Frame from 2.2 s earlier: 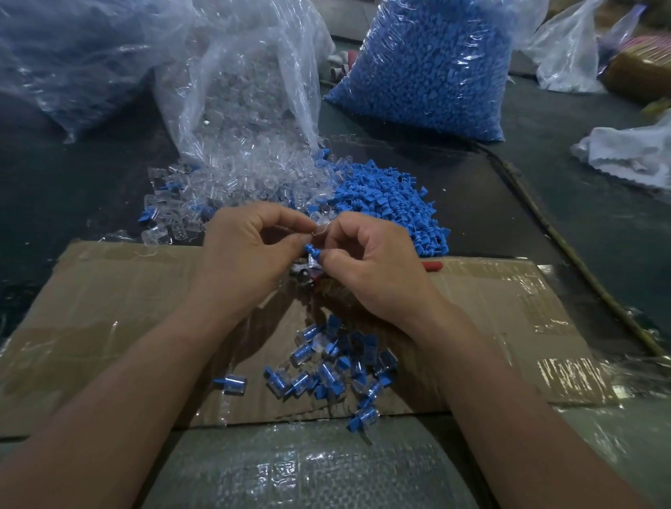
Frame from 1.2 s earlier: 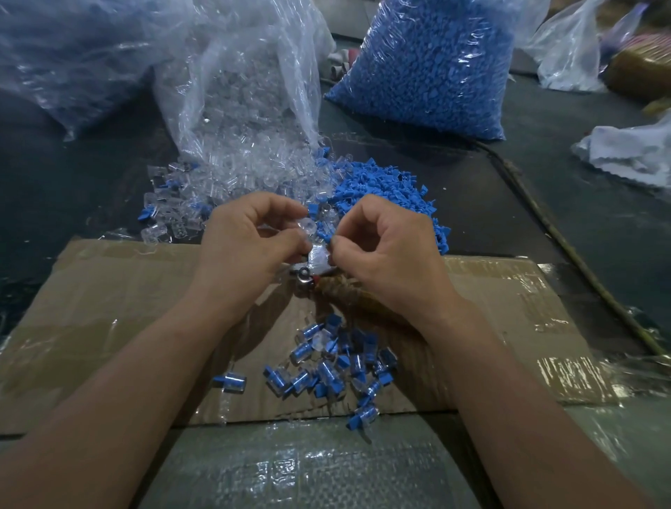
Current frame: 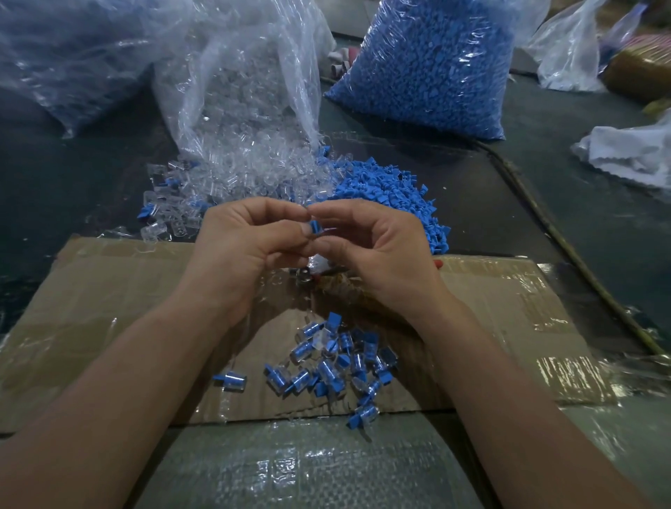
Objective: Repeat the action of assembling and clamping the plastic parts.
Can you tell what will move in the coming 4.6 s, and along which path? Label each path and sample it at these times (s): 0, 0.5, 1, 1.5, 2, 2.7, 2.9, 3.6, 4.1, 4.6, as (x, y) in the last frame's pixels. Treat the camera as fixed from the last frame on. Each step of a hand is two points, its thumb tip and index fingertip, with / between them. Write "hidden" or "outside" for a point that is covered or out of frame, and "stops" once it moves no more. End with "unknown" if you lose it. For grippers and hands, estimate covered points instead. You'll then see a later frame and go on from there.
metal pliers with yellow-wrapped handle: (338, 281) (338, 281) (338, 281) (338, 281) (350, 283) (355, 259) (359, 248) (342, 218) (339, 225) (339, 229)
clear plastic housing: (308, 228) (315, 232) (317, 231) (314, 238) (297, 221) (292, 214) (286, 208) (281, 199) stops
small blue plastic clip: (315, 226) (324, 230) (323, 230) (319, 238) (304, 219) (295, 208) (288, 201) (282, 192) stops
left hand: (314, 236)/(310, 222) (313, 244)/(324, 236) (317, 238)/(323, 232) (320, 250)/(316, 240) (301, 226)/(297, 219) (294, 216)/(291, 207) (289, 210)/(286, 203) (284, 199)/(282, 193) (287, 200)/(285, 195) (284, 204)/(285, 199)
right hand: (309, 247)/(303, 209) (321, 236)/(316, 203) (324, 234)/(318, 208) (316, 244)/(310, 219) (354, 308)/(348, 255) (367, 267)/(362, 255) (367, 258)/(361, 247) (336, 241)/(343, 228) (332, 250)/(339, 235) (335, 253)/(338, 237)

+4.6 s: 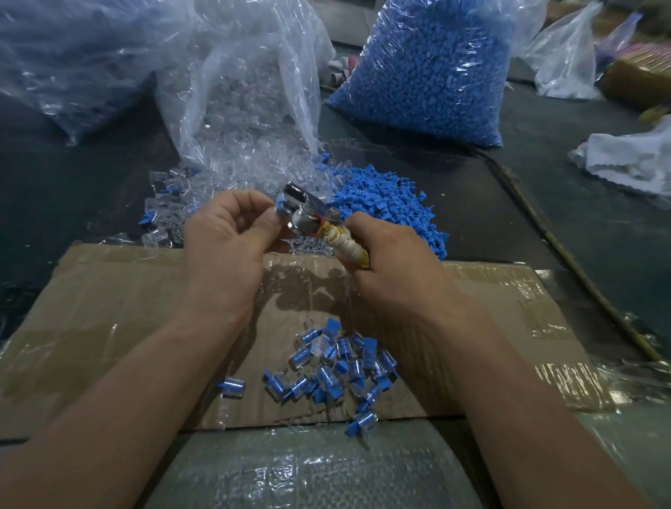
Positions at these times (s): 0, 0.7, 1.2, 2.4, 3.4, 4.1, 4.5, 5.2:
metal pliers with yellow-wrapped handle: (338, 236) (341, 225) (351, 263) (342, 280) (341, 291) stops
clear plastic housing: (280, 210) (276, 206) (322, 241) hidden hidden hidden hidden hidden
small blue plastic clip: (280, 205) (278, 201) (328, 238) hidden hidden hidden hidden hidden
small blue plastic clip: hidden hidden hidden hidden hidden (347, 230) (326, 238) (327, 235)
left hand: (283, 211)/(285, 207) (277, 206)/(278, 203) (320, 251)/(317, 242) (273, 235)/(259, 230) (319, 248)/(323, 212) (326, 230)/(303, 251) (319, 230)/(311, 232) (324, 247)/(331, 228)
right hand: (334, 259)/(337, 244) (343, 249)/(337, 220) (331, 284)/(347, 246) (320, 293)/(333, 252) (382, 239)/(378, 235) (347, 230)/(353, 230) (327, 239)/(331, 238) (318, 243)/(327, 239)

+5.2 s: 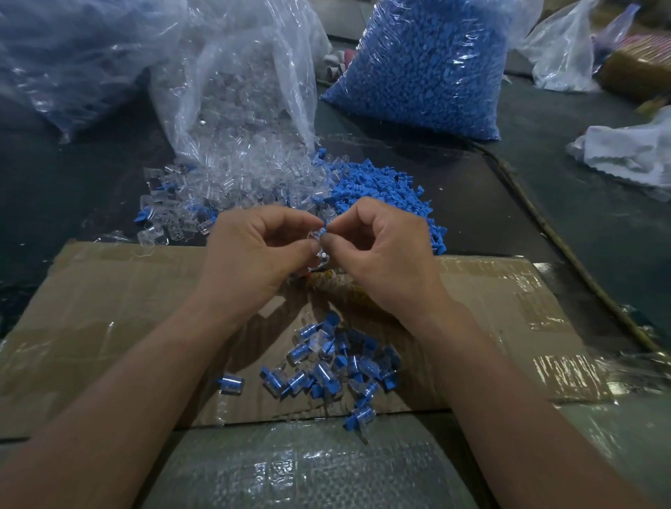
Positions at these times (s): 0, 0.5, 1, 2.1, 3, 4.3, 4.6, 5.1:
metal pliers with yellow-wrapped handle: (333, 281) (333, 281) (333, 281) (333, 281) (347, 281) (338, 223) (338, 224) (333, 228)
clear plastic housing: (316, 235) (308, 236) (314, 239) (313, 245) (294, 222) (275, 203) stops
small blue plastic clip: (324, 230) (314, 231) (320, 238) (318, 245) (300, 219) (277, 198) stops
left hand: (321, 242)/(327, 223) (317, 241)/(315, 228) (316, 247)/(316, 238) (315, 254)/(315, 245) (298, 230)/(293, 222) (280, 210)/(275, 203) (278, 207)/(276, 202) (280, 203)/(275, 198)
right hand: (315, 238)/(323, 234) (303, 244)/(298, 213) (311, 250)/(309, 205) (313, 254)/(315, 207) (352, 303)/(350, 250) (343, 249)/(349, 232) (340, 252)/(345, 236) (332, 256)/(340, 244)

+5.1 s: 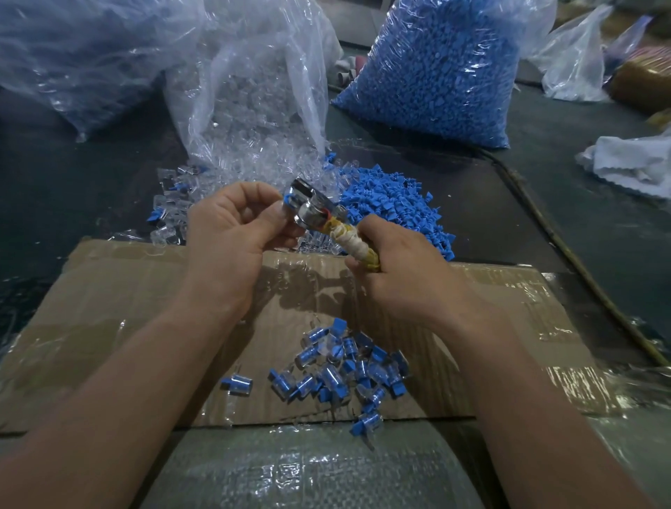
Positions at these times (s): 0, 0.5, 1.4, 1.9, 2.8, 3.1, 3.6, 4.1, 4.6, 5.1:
metal pliers with yellow-wrapped handle: (344, 233) (339, 233) (368, 276) (352, 279) (358, 291) stops
clear plastic housing: (286, 205) (284, 206) (356, 300) hidden hidden hidden hidden hidden hidden hidden
small blue plastic clip: (287, 198) (284, 200) (365, 300) hidden hidden hidden hidden hidden hidden hidden
clear plastic housing: hidden hidden hidden hidden hidden (271, 210) (302, 224) (317, 230) (324, 236) (324, 241)
small blue plastic clip: hidden hidden hidden hidden hidden hidden (386, 253) (340, 227) (330, 232) (329, 238)
left hand: (293, 206)/(289, 202) (287, 207)/(286, 204) (356, 306)/(359, 290) (309, 236)/(313, 230) (262, 213)/(272, 206) (261, 205)/(279, 203) (295, 234)/(296, 222) (315, 236)/(314, 232) (328, 244)/(328, 236) (328, 249)/(323, 239)
right hand: (342, 260)/(350, 248) (344, 259)/(347, 246) (336, 305)/(351, 260) (334, 311)/(346, 259) (369, 231)/(378, 239) (399, 227)/(397, 229) (381, 251)/(383, 241) (335, 233)/(337, 229) (323, 241)/(325, 232) (324, 255)/(322, 204)

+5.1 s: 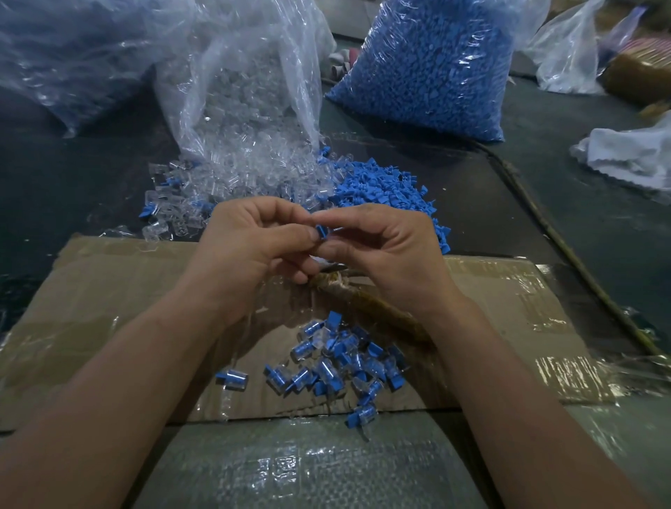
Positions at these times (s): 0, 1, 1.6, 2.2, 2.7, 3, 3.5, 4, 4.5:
metal pliers with yellow-wrapped handle: (348, 287) (348, 287) (347, 280) (353, 262) (376, 205) (350, 226) (345, 230) (351, 227) (364, 259)
clear plastic housing: (317, 234) (320, 241) (296, 218) (297, 217) (288, 209) (290, 208) (294, 209) (289, 205) (357, 296)
small blue plastic clip: (322, 231) (326, 240) (303, 214) (302, 213) (291, 203) (292, 202) (295, 202) (291, 198) (365, 296)
left hand: (321, 242)/(317, 232) (321, 250)/(319, 239) (301, 224)/(294, 216) (299, 224)/(294, 215) (293, 215)/(288, 208) (292, 212)/(290, 205) (296, 211)/(295, 208) (288, 206)/(287, 202) (358, 296)/(366, 277)
right hand: (317, 249)/(315, 197) (321, 250)/(318, 207) (349, 308)/(345, 258) (360, 273)/(359, 270) (380, 235)/(383, 220) (355, 254)/(362, 231) (352, 258)/(361, 252) (356, 257)/(354, 239) (340, 284)/(353, 253)

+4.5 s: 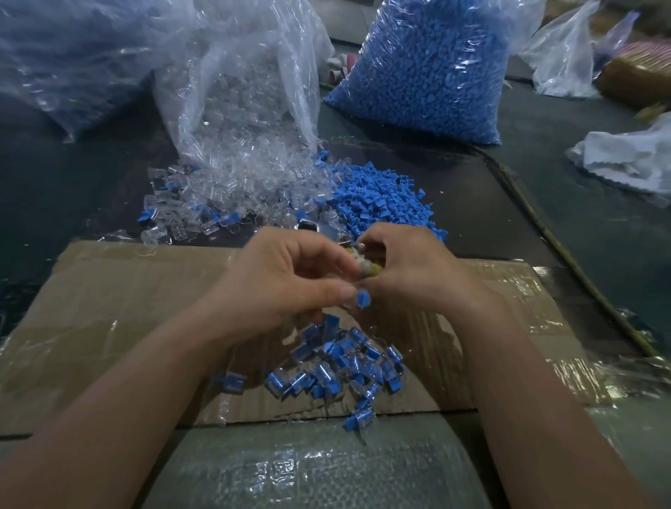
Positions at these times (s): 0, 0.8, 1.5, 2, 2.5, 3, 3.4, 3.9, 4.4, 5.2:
metal pliers with yellow-wrapped handle: (362, 262) (346, 280) (344, 283) (357, 290) stops
clear plastic housing: hidden hidden hidden hidden hidden hidden hidden (299, 229) (312, 233) (303, 228)
small blue plastic clip: hidden hidden hidden hidden hidden hidden hidden (375, 221) (324, 231) (327, 224)
left hand: (356, 299)/(364, 280) (270, 230)/(268, 215) (277, 229)/(284, 230) (281, 240)/(273, 235) (289, 238)/(295, 198) (288, 242)/(296, 224) (284, 237)/(289, 220) (293, 229)/(297, 226) (314, 243)/(312, 228) (305, 241)/(299, 227)
right hand: (339, 287)/(351, 256) (336, 320)/(338, 257) (332, 299)/(338, 258) (357, 232)/(368, 237) (371, 230)/(372, 211) (375, 235)/(370, 232) (382, 228)/(367, 212) (366, 224)/(367, 216) (310, 243)/(323, 236) (334, 221)/(326, 208)

